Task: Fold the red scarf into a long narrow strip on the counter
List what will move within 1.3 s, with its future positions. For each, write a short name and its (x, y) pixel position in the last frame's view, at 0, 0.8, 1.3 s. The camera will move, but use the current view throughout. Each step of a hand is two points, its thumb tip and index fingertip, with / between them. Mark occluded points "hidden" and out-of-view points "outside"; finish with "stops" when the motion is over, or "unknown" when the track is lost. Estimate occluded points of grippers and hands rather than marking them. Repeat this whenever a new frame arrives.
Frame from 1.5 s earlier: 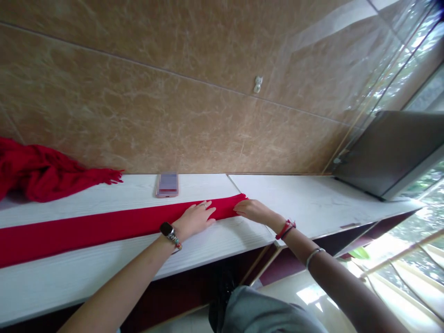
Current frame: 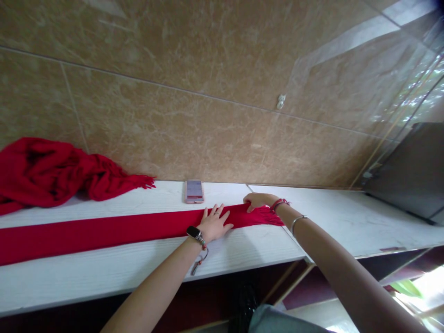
long folded red scarf: (125, 228) (129, 229) (116, 231)
left hand: (233, 225)/(229, 213) (228, 205)/(228, 209) (228, 204)/(223, 215)
right hand: (249, 213)/(244, 207) (246, 203)/(246, 204) (238, 213)/(229, 215)

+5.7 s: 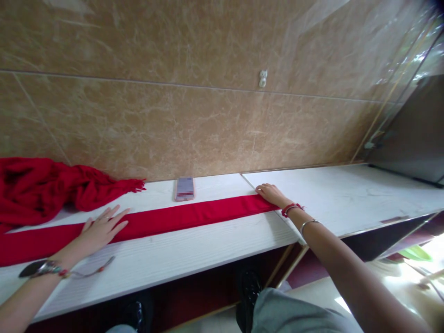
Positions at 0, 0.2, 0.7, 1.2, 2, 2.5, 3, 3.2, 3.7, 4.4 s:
long folded red scarf: (142, 224) (138, 221) (140, 223) (140, 223) (165, 216) (174, 213) (173, 214) (172, 214) (171, 213) (159, 218)
right hand: (257, 190)/(257, 192) (260, 190)/(261, 192) (259, 187)/(257, 187) (247, 209)/(238, 204) (279, 202)/(271, 200) (282, 198)/(275, 198) (286, 205)/(280, 206) (287, 204)/(282, 204) (288, 207)/(282, 207) (260, 210)/(254, 200)

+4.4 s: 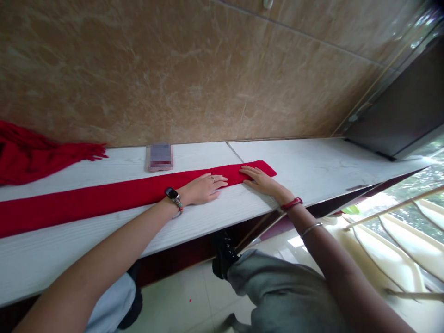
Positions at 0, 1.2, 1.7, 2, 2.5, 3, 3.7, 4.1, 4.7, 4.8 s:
long folded red scarf: (114, 196) (114, 196) (114, 196) (114, 196) (127, 192) (150, 186) (161, 184) (157, 183) (155, 184) (153, 184)
left hand: (220, 194)/(229, 186) (218, 194)/(226, 184) (216, 195)/(224, 185) (215, 196)/(222, 185) (215, 195)/(221, 183) (261, 179)/(259, 170) (268, 173)/(264, 171) (267, 173)/(260, 165) (265, 177)/(263, 167) (265, 178)/(262, 168)
right hand: (243, 182)/(237, 171) (246, 185)/(239, 174) (236, 176)/(232, 165) (247, 177)/(241, 168) (277, 172)/(268, 171) (276, 172)/(269, 172) (274, 173)/(266, 172) (273, 172)/(265, 172) (274, 176)/(264, 171) (271, 178)/(262, 168)

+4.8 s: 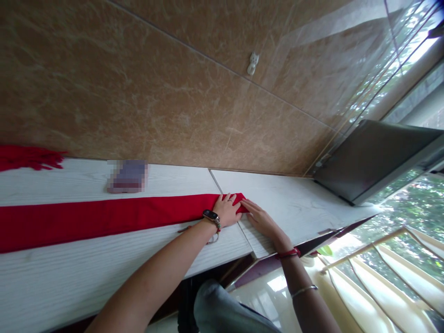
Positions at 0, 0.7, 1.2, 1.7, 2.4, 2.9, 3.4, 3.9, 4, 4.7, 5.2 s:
long folded red scarf: (90, 219) (80, 218) (80, 218) (80, 218) (80, 218) (60, 223) (36, 225) outside outside (3, 232) (21, 231)
left hand: (242, 213)/(241, 202) (233, 219)/(227, 203) (223, 221)/(222, 207) (210, 227)/(211, 212) (130, 238)/(140, 217) (124, 229)/(132, 226) (114, 225)/(123, 228) (117, 236)/(129, 228) (115, 237)/(131, 218) (56, 242)/(78, 230) (26, 245)/(45, 243)
right hand: (249, 214)/(240, 202) (244, 216)/(241, 203) (242, 216)/(239, 204) (217, 212)/(216, 198) (172, 226)/(167, 208) (173, 223)/(164, 218) (167, 223)/(163, 223) (162, 229)/(152, 223) (156, 233)/(144, 223) (115, 236)/(117, 231) (112, 233)/(110, 226)

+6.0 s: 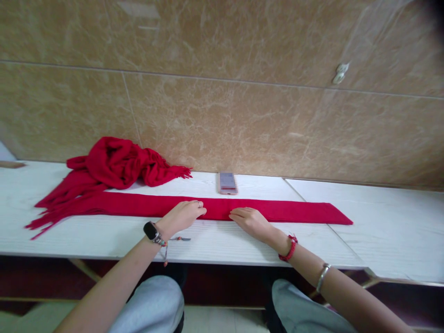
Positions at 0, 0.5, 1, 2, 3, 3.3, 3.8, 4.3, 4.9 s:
left hand: (195, 212)/(201, 216) (194, 216)/(200, 220) (208, 218)/(211, 206) (215, 210)/(213, 200) (263, 217)/(263, 204) (263, 218)/(262, 211) (260, 216)/(264, 217) (262, 217)/(264, 217) (261, 220)/(262, 221)
right hand: (233, 218)/(228, 218) (234, 220)/(227, 219) (226, 229)/(221, 212) (308, 217)/(298, 213) unknown

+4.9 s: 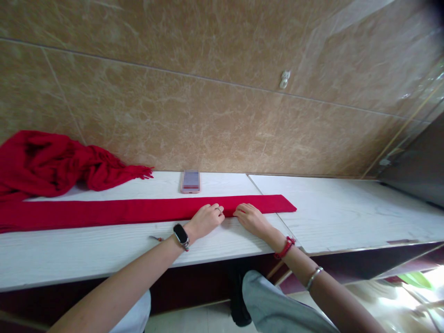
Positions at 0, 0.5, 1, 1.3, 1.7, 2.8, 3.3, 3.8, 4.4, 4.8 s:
left hand: (219, 218)/(220, 219) (218, 206)/(220, 207) (216, 216)/(219, 219) (220, 221)/(221, 211) (212, 220)/(211, 206) (210, 220)/(209, 206) (169, 226)/(173, 211) unknown
right hand: (236, 215)/(234, 218) (240, 203)/(240, 208) (241, 214)/(239, 217) (226, 221)/(222, 206) (224, 212)/(222, 199) (225, 206)/(221, 196) (207, 210)/(203, 199) (171, 225)/(166, 211) (172, 221)/(166, 218) (159, 220)/(159, 223)

